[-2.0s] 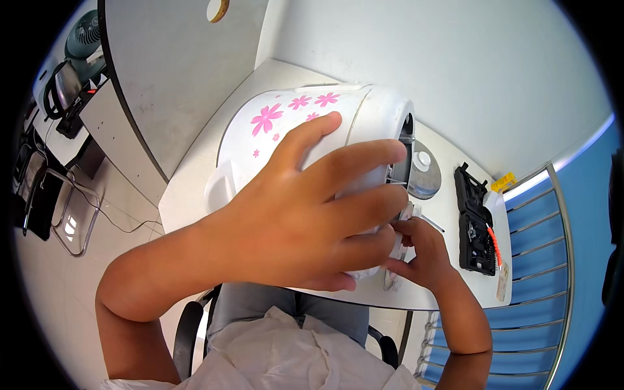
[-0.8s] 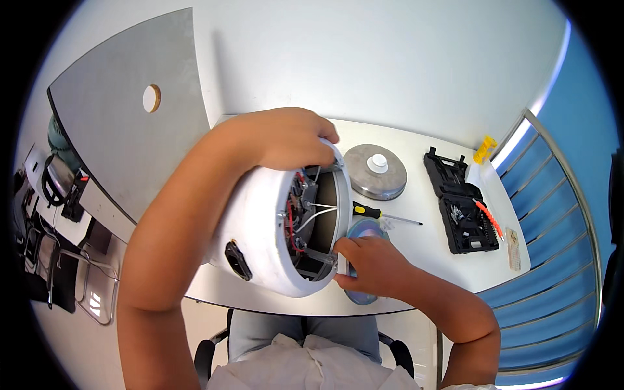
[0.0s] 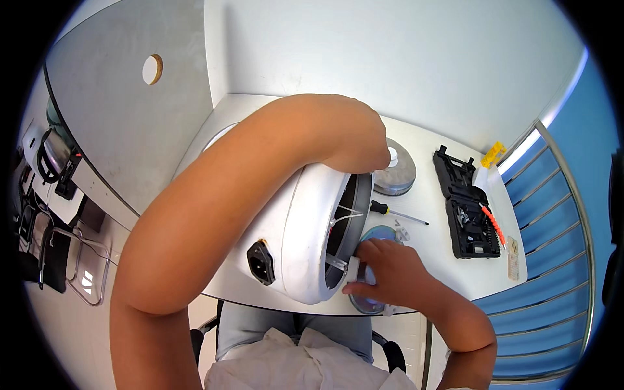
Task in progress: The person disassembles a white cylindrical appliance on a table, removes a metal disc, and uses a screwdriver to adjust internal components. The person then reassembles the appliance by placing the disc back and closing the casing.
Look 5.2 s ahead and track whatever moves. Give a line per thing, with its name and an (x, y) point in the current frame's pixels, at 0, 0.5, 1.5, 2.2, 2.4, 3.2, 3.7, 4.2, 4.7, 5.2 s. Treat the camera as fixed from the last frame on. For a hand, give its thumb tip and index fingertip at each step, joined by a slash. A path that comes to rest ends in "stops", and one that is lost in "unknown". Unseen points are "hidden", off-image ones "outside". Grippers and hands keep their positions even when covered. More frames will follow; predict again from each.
white rice cooker with pink flowers: (288, 216) (295, 211) (283, 206) (276, 212) (283, 214) (303, 223) (283, 226) (313, 210) (333, 210) (317, 162)
iridescent metal base disc with white feet: (378, 268) (375, 274) (370, 246) (380, 217) (385, 211) (385, 255) (381, 257) (391, 259) (395, 251) (400, 254)
left hand: (364, 158)/(359, 148) (371, 151)/(366, 143) (353, 134)/(361, 135) (327, 122)/(342, 127) (337, 127)/(349, 133) (357, 134)/(362, 135) (350, 136)/(363, 135) (311, 146)/(353, 138) (323, 148)/(365, 138) (349, 334)/(367, 286)
right hand: (348, 288)/(365, 260) (343, 279)/(354, 254) (342, 267)/(360, 262) (353, 276)/(368, 269) (362, 268)/(378, 261) (380, 271)/(389, 280) (356, 305)/(362, 264) (339, 299)/(343, 275) (349, 294)/(349, 279) (358, 297)/(360, 274)

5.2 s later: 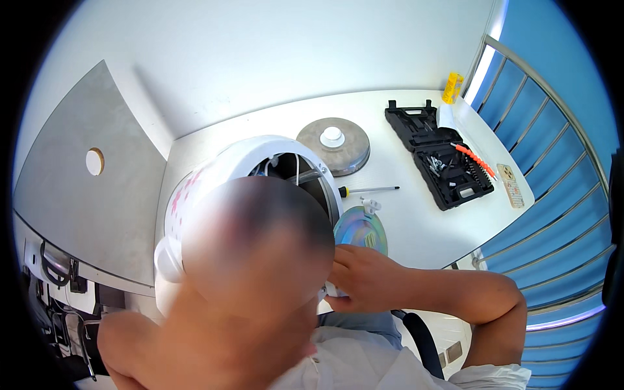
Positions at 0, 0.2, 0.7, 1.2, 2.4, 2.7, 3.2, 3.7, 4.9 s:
white rice cooker with pink flowers: (239, 185) (251, 209) (273, 192) (192, 208) (189, 202) (193, 238) (187, 234) (197, 231) (187, 245)
iridescent metal base disc with white feet: (359, 239) (358, 241) (368, 247) (298, 223) (295, 221) (287, 220) (261, 214) (274, 200) (266, 203)
left hand: (300, 346)/(293, 299) (293, 305)/(293, 284) (294, 283)/(292, 281) (239, 278)/(234, 272) (239, 276)/(227, 264) (215, 192)/(214, 165) (226, 193)/(226, 179) (222, 203)/(235, 182) (202, 216)/(218, 203)
right hand: (332, 295)/(322, 274) (329, 294)/(317, 268) (325, 285)/(322, 261) (261, 262)/(250, 244) (258, 254)/(255, 252) (259, 262)/(252, 255) (274, 254)/(279, 235) (249, 248)/(266, 241) (246, 250)/(255, 243)

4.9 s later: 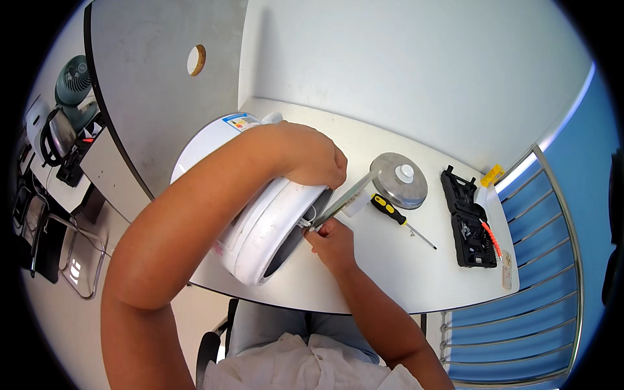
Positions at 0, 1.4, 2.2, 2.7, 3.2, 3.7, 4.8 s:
white rice cooker with pink flowers: (258, 200) (260, 202) (273, 201) (274, 206) (245, 201) (248, 198) (242, 205)
iridescent metal base disc with white feet: (343, 200) (342, 204) (351, 204) (353, 197) (358, 187) (365, 176) (344, 181)
left hand: (333, 184)/(334, 180) (338, 184)/(339, 179) (348, 174)/(345, 173) (344, 179)/(343, 176) (317, 198)/(322, 184) (289, 262)/(288, 219) (277, 263)/(263, 200)
right hand: (305, 231)/(311, 229) (303, 236)/(316, 223) (313, 239)/(328, 230) (320, 228)/(330, 231) (323, 219)/(327, 221) (325, 213)/(327, 216) (332, 184)/(333, 203)

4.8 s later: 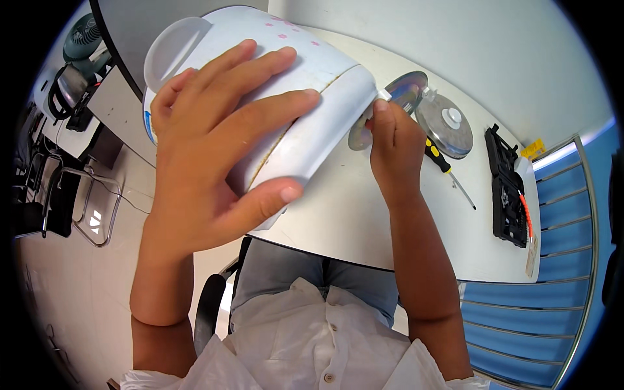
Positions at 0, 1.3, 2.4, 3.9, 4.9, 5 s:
white rice cooker with pink flowers: (258, 112) (261, 85) (286, 97) (260, 94) stops
iridescent metal base disc with white feet: (392, 102) (322, 137) (332, 181) (331, 176) (334, 171) (331, 170)
black and yellow screwdriver: (449, 172) (449, 172) (445, 166) (590, 252) hidden hidden
left hand: (298, 187)/(286, 96) (210, 124)/(249, 40) (186, 130)/(207, 38) (201, 112)/(244, 29) (208, 109)/(248, 25) (206, 105)/(246, 20)
right hand: (377, 102)/(376, 128) (334, 87)/(362, 74) (427, 163)/(433, 144) unknown

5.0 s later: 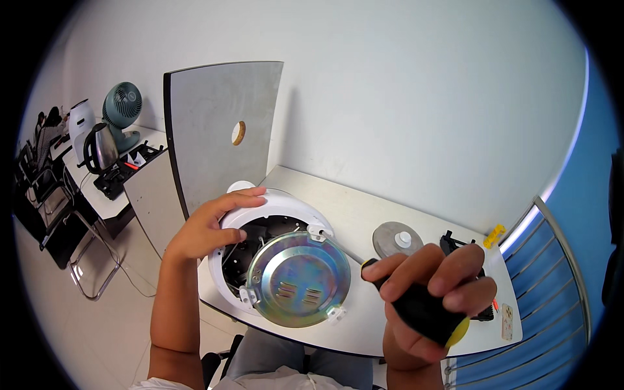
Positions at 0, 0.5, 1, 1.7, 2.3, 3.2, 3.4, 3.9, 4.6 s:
iridescent metal base disc with white feet: (298, 279) (302, 276) (308, 275) (318, 277) (318, 275) (315, 281) (316, 271) (312, 267) (317, 281)
black and yellow screwdriver: (371, 271) (378, 260) (382, 251) (386, 253) (381, 249) (377, 254) (378, 254) (370, 259) (375, 263)
right hand: (423, 363)/(451, 299) (452, 345)/(478, 270) (477, 334)/(473, 257) (457, 353)/(487, 248) (461, 346)/(438, 272) (449, 342)/(457, 241) (419, 348)/(442, 262) (467, 351)/(398, 305) (499, 341)/(423, 318)

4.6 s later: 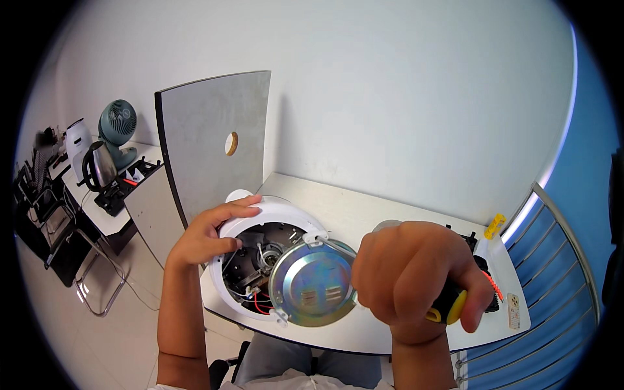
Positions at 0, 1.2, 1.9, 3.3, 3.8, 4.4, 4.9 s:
black and yellow screwdriver: (363, 261) (358, 248) (356, 247) (342, 253) (342, 254) (344, 255) (337, 250)
right hand: (490, 334)/(414, 313) (469, 309)/(452, 224) (469, 338)/(422, 256) (431, 345)/(403, 261) (460, 355)/(388, 281) (470, 324)/(364, 314) (399, 334)/(383, 277)

